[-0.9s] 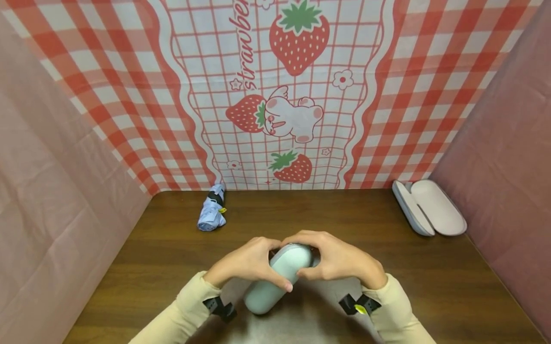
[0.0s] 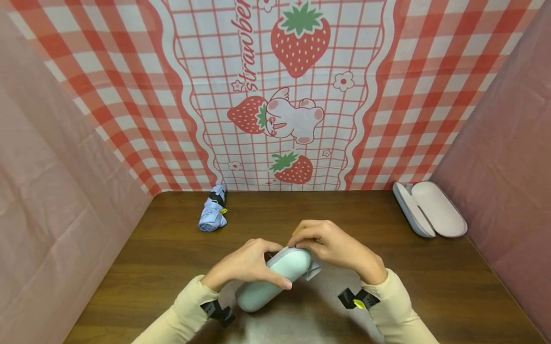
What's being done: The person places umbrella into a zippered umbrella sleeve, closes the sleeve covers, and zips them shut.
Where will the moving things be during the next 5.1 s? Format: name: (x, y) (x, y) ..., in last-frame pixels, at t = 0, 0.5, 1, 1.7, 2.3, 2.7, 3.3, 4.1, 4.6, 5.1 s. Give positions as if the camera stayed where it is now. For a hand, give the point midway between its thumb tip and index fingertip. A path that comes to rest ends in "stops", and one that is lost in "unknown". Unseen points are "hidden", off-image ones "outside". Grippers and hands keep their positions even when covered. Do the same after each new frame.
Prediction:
mint green zippered umbrella case: (274, 280) (272, 282) (270, 284) (273, 283) (277, 283) (291, 286) (287, 284) (280, 285) stops
right hand: (297, 244) (298, 243) (297, 243) (301, 242) (306, 241) (306, 239) (307, 238) (303, 238) (299, 242) (305, 240)

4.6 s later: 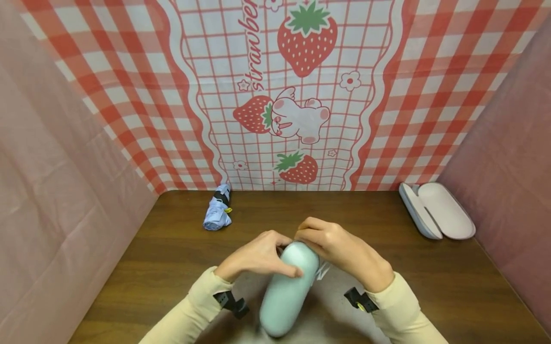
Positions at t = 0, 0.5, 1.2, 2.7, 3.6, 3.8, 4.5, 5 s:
mint green zippered umbrella case: (289, 288) (287, 286) (283, 288) (288, 289) (283, 280) (285, 278) (281, 275) (279, 271)
left hand: (304, 265) (301, 260) (301, 262) (308, 267) (296, 257) (295, 251) (293, 242) (295, 238)

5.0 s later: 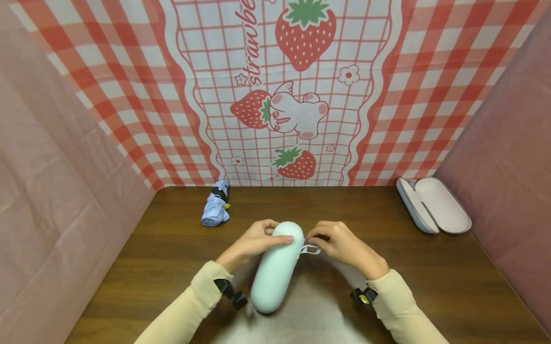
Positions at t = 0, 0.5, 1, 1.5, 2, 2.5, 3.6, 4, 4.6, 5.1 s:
mint green zippered umbrella case: (278, 267) (277, 274) (274, 274) (285, 259) (290, 249) (289, 241) (281, 209) (280, 207) stops
left hand: (293, 234) (288, 248) (271, 274) (270, 260) (274, 231) (286, 216) (283, 190) stops
right hand: (312, 240) (307, 244) (291, 241) (309, 245) (313, 260) (302, 257) (284, 222) (282, 219) (282, 217) (297, 216)

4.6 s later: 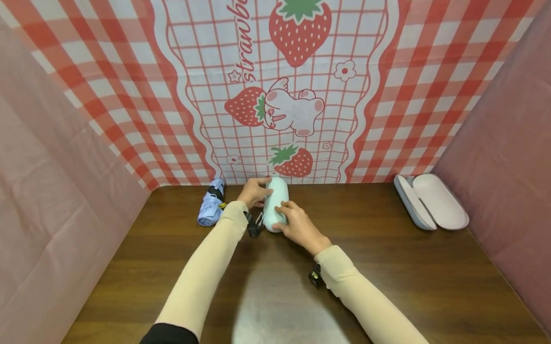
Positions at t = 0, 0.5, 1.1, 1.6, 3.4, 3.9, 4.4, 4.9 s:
gray-blue umbrella case with white lining: (431, 202) (431, 202) (431, 202) (431, 202) (422, 205) (414, 207) (400, 213) (390, 219)
left hand: (278, 184) (277, 186) (292, 211) (308, 233) (299, 259) (299, 261) (298, 255) (297, 253)
right hand: (279, 216) (294, 215) (359, 197) (410, 179) (453, 211) (444, 213) (429, 217) (417, 223)

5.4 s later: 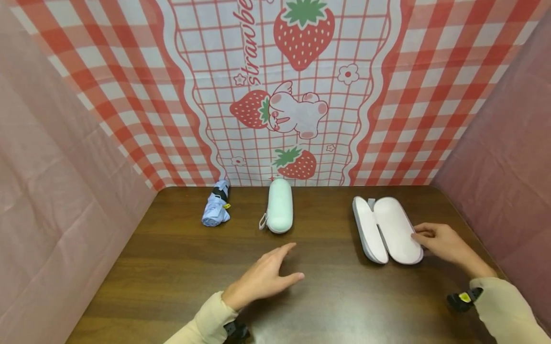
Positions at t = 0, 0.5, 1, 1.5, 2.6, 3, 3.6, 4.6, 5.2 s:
gray-blue umbrella case with white lining: (387, 230) (377, 239) (377, 239) (375, 240) (367, 241) (365, 243) (356, 247) (338, 256) (332, 263)
left hand: (304, 257) (306, 256) (324, 237) (341, 229) (346, 240) (343, 242) (333, 249) (314, 258) (307, 258)
right hand: (414, 234) (404, 241) (399, 226) (397, 228) (389, 231) (388, 234) (381, 240) (364, 249) (357, 252)

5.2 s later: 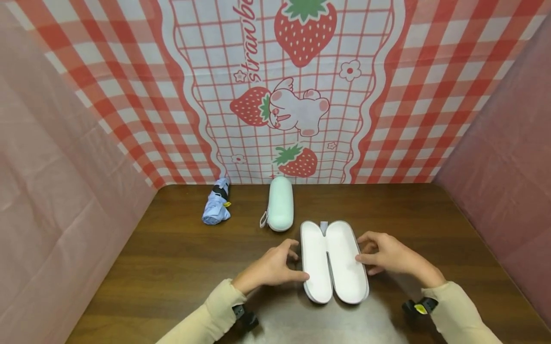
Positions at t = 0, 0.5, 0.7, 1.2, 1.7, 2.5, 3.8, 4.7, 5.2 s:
gray-blue umbrella case with white lining: (333, 262) (334, 262) (332, 264) (323, 276) (313, 280) (309, 283) stops
folded light blue umbrella: (217, 202) (217, 202) (217, 202) (217, 202) (217, 202) (217, 202) (217, 202) (215, 207) (219, 213)
left hand: (308, 257) (313, 239) (310, 243) (300, 256) (291, 259) (271, 237) (222, 196) (219, 209) (223, 218)
right hand: (359, 250) (350, 228) (349, 231) (343, 241) (335, 245) (332, 246) stops

